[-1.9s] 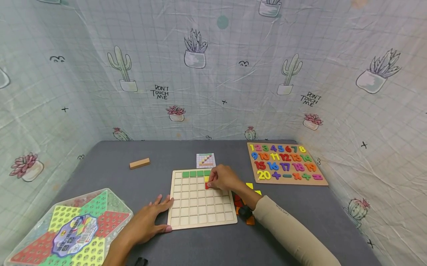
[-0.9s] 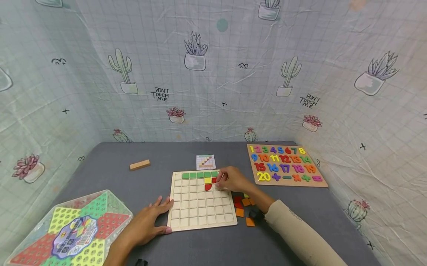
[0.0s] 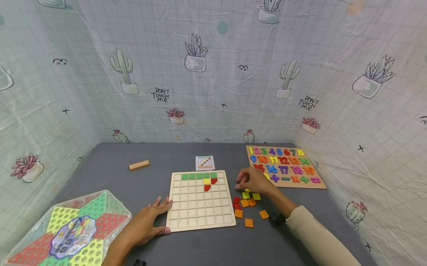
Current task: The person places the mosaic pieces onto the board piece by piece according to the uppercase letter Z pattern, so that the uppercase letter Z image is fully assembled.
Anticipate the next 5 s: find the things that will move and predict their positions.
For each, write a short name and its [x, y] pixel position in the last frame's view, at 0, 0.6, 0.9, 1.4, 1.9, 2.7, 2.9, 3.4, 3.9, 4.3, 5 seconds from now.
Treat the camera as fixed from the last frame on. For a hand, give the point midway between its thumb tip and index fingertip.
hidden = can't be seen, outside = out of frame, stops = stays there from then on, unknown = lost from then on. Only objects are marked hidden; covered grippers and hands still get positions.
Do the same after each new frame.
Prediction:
yellow square tile: [248, 190] [248, 190] [247, 189] [239, 188] [230, 187] [212, 186] [207, 186] [200, 188] stops
right hand: [237, 185] [247, 188] [248, 190] [239, 188] [229, 186] [211, 186] [207, 186] [200, 188] [200, 189] [199, 188] [223, 188]

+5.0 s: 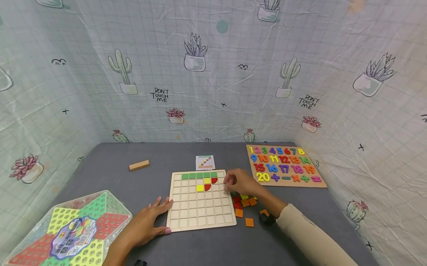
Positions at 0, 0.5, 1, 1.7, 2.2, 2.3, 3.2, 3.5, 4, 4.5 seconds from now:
red quarter-circle tile: [236, 200] [236, 200] [235, 197] [226, 194] [209, 198] [207, 198] [201, 196] stops
right hand: [223, 188] [234, 200] [232, 197] [223, 192] [206, 196] [204, 196] [199, 195] [199, 194] [203, 193] [214, 192]

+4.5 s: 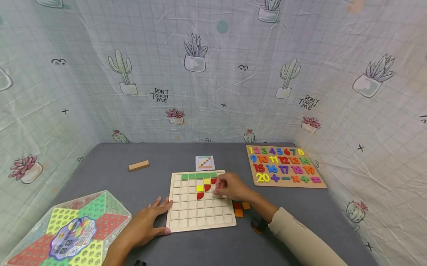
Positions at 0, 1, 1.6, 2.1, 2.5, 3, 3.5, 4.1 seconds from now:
yellow square tile: hidden hidden hidden [245, 195] [245, 197] [246, 198] [236, 193] [216, 192]
orange square tile: hidden [266, 233] [274, 239] stops
right hand: [214, 193] [222, 193] [237, 199] [243, 197] [244, 199] [244, 200] [234, 194] [216, 191]

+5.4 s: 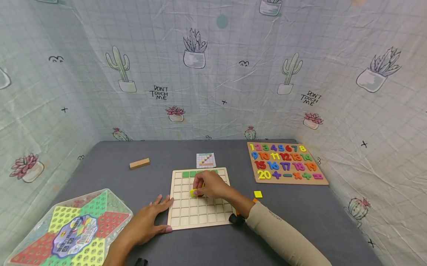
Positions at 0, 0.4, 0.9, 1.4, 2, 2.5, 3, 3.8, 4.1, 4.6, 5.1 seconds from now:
red quarter-circle tile: [238, 203] [238, 203] [238, 203] [238, 203] [238, 203] [238, 203] [237, 202] [235, 199] [226, 198] [219, 196] [202, 195]
right hand: [193, 193] [192, 192] [193, 189] [201, 186] [209, 189] [224, 193] [234, 203] [232, 200] [224, 199] [216, 197] [201, 196]

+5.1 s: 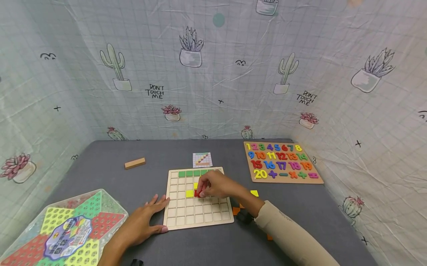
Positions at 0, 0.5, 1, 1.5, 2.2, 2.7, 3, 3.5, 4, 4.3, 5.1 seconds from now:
red quarter-circle tile: [198, 194] [188, 195] [186, 196] [186, 196] [188, 191] [189, 202] stops
right hand: [197, 196] [185, 196] [183, 195] [182, 194] [184, 190] [185, 199] [184, 198] [202, 183] [234, 186] [247, 189] [252, 196]

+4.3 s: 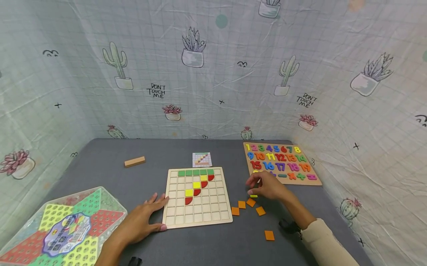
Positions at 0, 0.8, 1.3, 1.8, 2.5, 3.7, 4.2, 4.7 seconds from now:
yellow square tile: [254, 194] [253, 194] [242, 192] [218, 194] [189, 199] [180, 202] stops
right hand: [247, 189] [251, 196] [241, 191] [218, 192] [189, 198] [186, 199] [202, 194] [217, 199]

